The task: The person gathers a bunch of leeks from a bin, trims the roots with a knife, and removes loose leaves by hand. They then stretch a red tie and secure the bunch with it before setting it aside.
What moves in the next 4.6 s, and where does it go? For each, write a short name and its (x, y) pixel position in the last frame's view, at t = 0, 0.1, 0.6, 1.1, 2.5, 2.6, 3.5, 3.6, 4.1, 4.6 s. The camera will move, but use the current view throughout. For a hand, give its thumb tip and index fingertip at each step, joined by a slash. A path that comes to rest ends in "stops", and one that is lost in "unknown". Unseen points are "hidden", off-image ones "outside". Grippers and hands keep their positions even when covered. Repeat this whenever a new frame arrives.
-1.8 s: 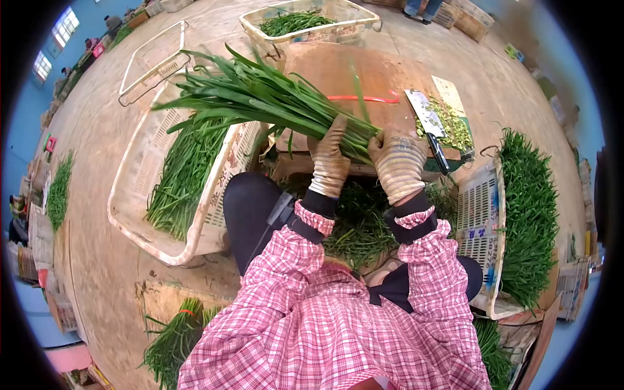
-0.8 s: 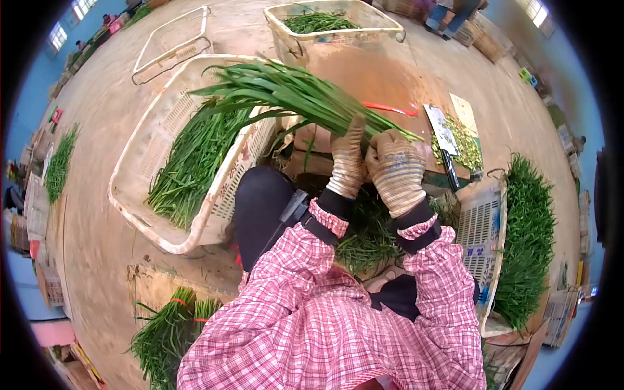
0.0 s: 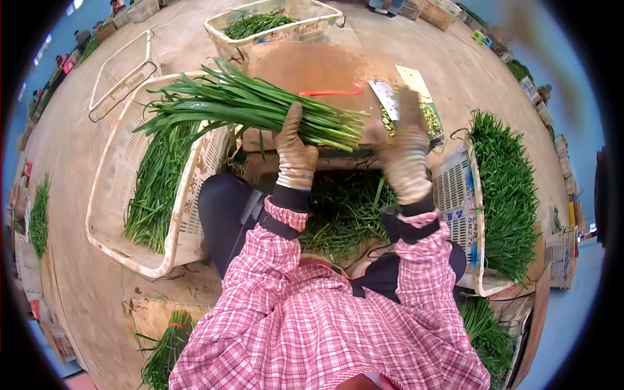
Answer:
bunch of green leeks: (263, 107) (263, 106) (293, 19) (298, 78) (301, 85) (301, 86) (302, 79) stops
left hand: (293, 104)/(298, 99) (301, 111)/(308, 102) (306, 19)/(308, 13) (263, 98)/(264, 95) (287, 90)/(273, 85) (293, 95)/(279, 87) (276, 94)/(275, 91) (296, 100)/(292, 96) (178, 116)/(173, 118) (218, 127)/(204, 118)
right hand: (368, 124)/(404, 87) (336, 136)/(353, 86) (318, 93)/(323, 87) (308, 101)/(307, 106) (339, 100)/(346, 97) (328, 106)/(333, 100) (343, 95)/(347, 96) (328, 97)/(328, 102) (375, 143)/(374, 146) (380, 129)/(382, 131)

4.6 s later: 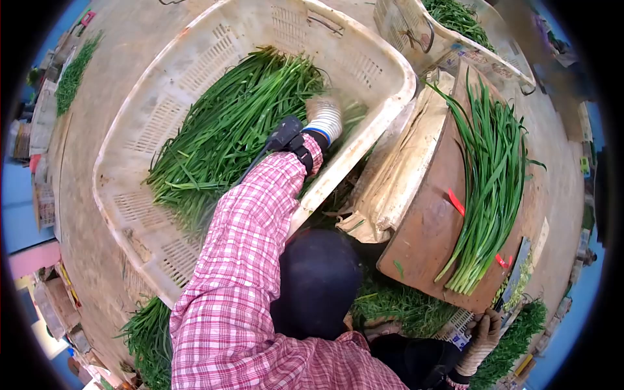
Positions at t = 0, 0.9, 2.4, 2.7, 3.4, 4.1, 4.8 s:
bunch of green leeks: hidden (252, 137) (465, 142) hidden (430, 376) (394, 365) (393, 369)
left hand: (341, 122)/(328, 94) (271, 122)/(261, 98) (180, 53)/(178, 1) unknown
right hand: (488, 313)/(487, 308) (278, 125)/(323, 92) unknown

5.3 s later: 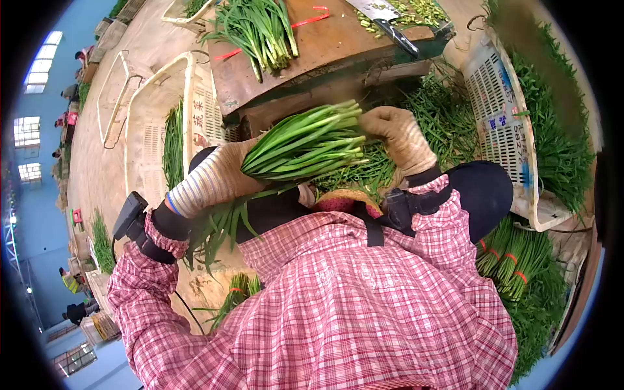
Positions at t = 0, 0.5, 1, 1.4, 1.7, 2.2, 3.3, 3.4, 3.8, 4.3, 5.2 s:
bunch of green leeks: (263, 161) (259, 166) (261, 166) (256, 164) (261, 169) (260, 168) (263, 155) (265, 154) (259, 156) (274, 160) (271, 178)
left hand: (271, 181)/(277, 148) (266, 180)/(275, 136) (241, 176)/(272, 136) (236, 167)/(268, 133) (242, 169)/(275, 137) (241, 168)/(276, 148) (245, 157)/(278, 124) (247, 155)/(282, 123) (237, 161)/(267, 122) (282, 182)/(289, 170) (288, 199)/(296, 187)
right hand: (367, 119)/(364, 118) (351, 123)/(346, 109) (347, 136)/(344, 126) (369, 108)/(365, 97) (338, 126)/(339, 119) (363, 108)/(366, 104) (346, 126)/(355, 116) (334, 125)/(336, 118) (368, 111)/(376, 95) (373, 109)/(371, 102) (342, 137)/(340, 131)

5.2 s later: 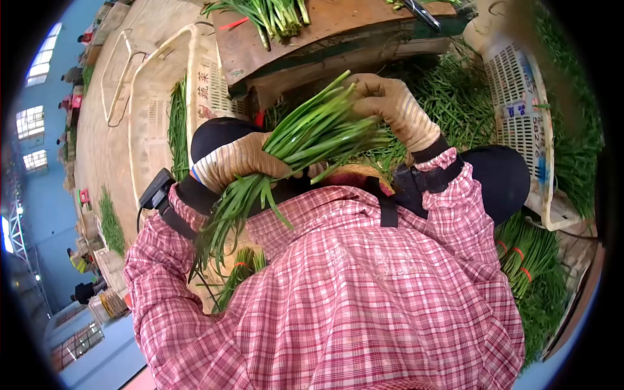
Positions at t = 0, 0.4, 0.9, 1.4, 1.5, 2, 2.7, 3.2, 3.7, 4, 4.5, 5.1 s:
bunch of green leeks: (278, 151) (284, 139) (294, 142) (298, 146) (293, 150) (297, 158) (291, 155) (289, 154) (291, 146) (296, 143) (303, 138) (326, 83)
left hand: (296, 174)/(305, 161) (294, 150)/(306, 148) (311, 165)/(316, 152) (309, 172)/(316, 158) (305, 174)/(312, 161) (307, 184)/(314, 165) (300, 183)/(309, 161) (296, 184)/(306, 165) (299, 176)/(308, 156) (308, 170)/(315, 153) (313, 160)/(318, 148) (343, 90)/(356, 99)
right hand: (357, 109)/(355, 102) (373, 100)/(377, 88) (372, 94)/(377, 76) (378, 92)/(381, 81) (399, 82)/(398, 75) (388, 91)/(383, 80) (387, 116)/(389, 101) (404, 96)/(405, 89) (390, 97)/(390, 95) (378, 107)/(379, 94) (390, 69)/(392, 66) (436, 64)/(433, 60)

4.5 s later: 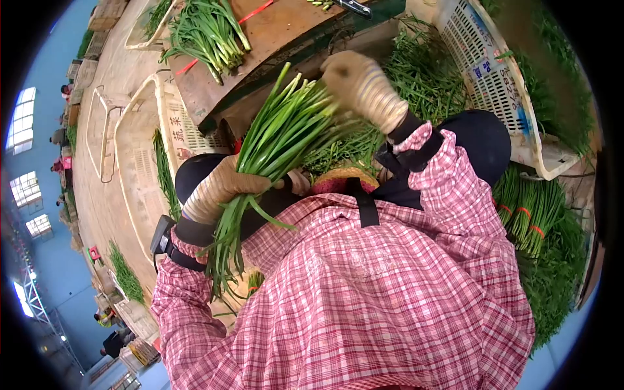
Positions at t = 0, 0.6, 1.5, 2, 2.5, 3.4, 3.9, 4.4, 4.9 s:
bunch of green leeks: (259, 161) (256, 108) (363, 59) (453, 27) hidden (245, 31) (254, 43) (261, 46) (225, 53)
left hand: (271, 180)/(277, 167) (271, 110)/(290, 114) (383, 89)/(385, 71) (336, 100)/(345, 73) (276, 51)/(332, 62) (282, 51)/(300, 31) (287, 64)/(295, 45) (286, 64)/(300, 48) (248, 48)/(257, 36)
right hand: (330, 71)/(332, 67) (371, 50)/(369, 47) outside unknown

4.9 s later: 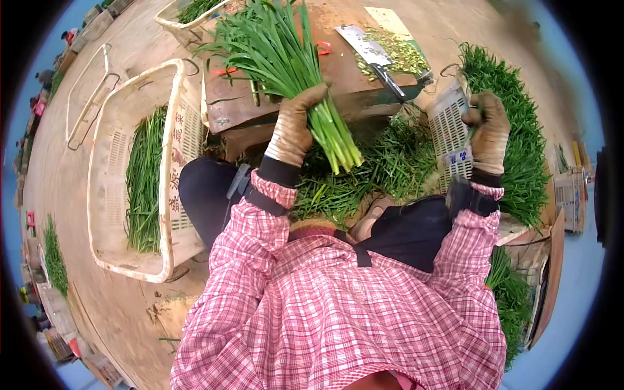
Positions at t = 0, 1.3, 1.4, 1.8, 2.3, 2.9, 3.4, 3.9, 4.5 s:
bunch of green leeks: (295, 80) (292, 78) (293, 82) (295, 85) (305, 93) (307, 88) (288, 84) (294, 80) (281, 70)
left hand: (321, 87)/(327, 81) (305, 89)/(320, 72) (302, 98)/(319, 75) (311, 96)/(324, 66) (301, 97)/(322, 64) (314, 95)/(324, 65) (306, 89)/(310, 70) (301, 76)/(305, 53) (326, 90)/(328, 68)
right hand: (473, 94)/(473, 94) (338, 126)/(352, 97) (346, 121)/(346, 97) (348, 130)/(344, 119) (369, 136)/(367, 110) (381, 130)/(382, 109) (370, 120)/(373, 113) (415, 95)/(392, 82) (398, 135)/(414, 102)

